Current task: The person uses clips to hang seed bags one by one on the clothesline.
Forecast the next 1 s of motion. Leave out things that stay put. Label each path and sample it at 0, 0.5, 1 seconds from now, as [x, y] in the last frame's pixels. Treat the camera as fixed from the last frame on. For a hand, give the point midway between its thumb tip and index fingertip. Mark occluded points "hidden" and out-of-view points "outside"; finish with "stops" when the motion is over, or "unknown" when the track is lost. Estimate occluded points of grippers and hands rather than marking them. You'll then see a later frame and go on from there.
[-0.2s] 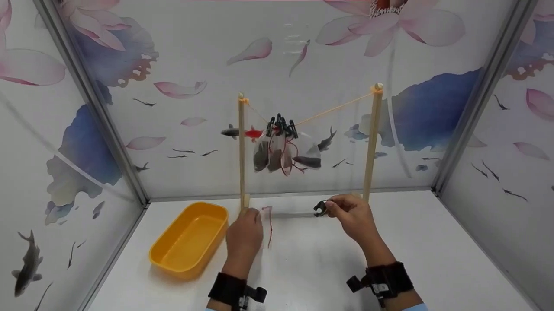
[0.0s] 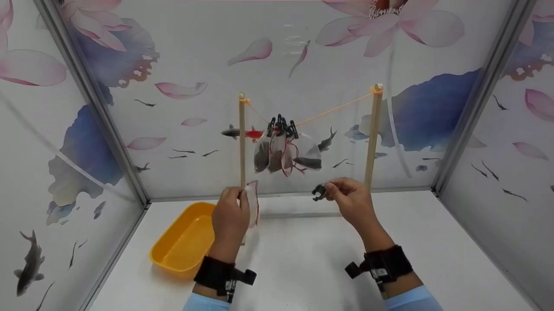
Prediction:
translucent seed bag with red drawstring: [251, 203] [250, 143] [257, 137]
black clip: [319, 192] [281, 117] [265, 115]
left hand: [251, 192] [250, 129] [261, 123]
right hand: [327, 186] [290, 112] [272, 108]

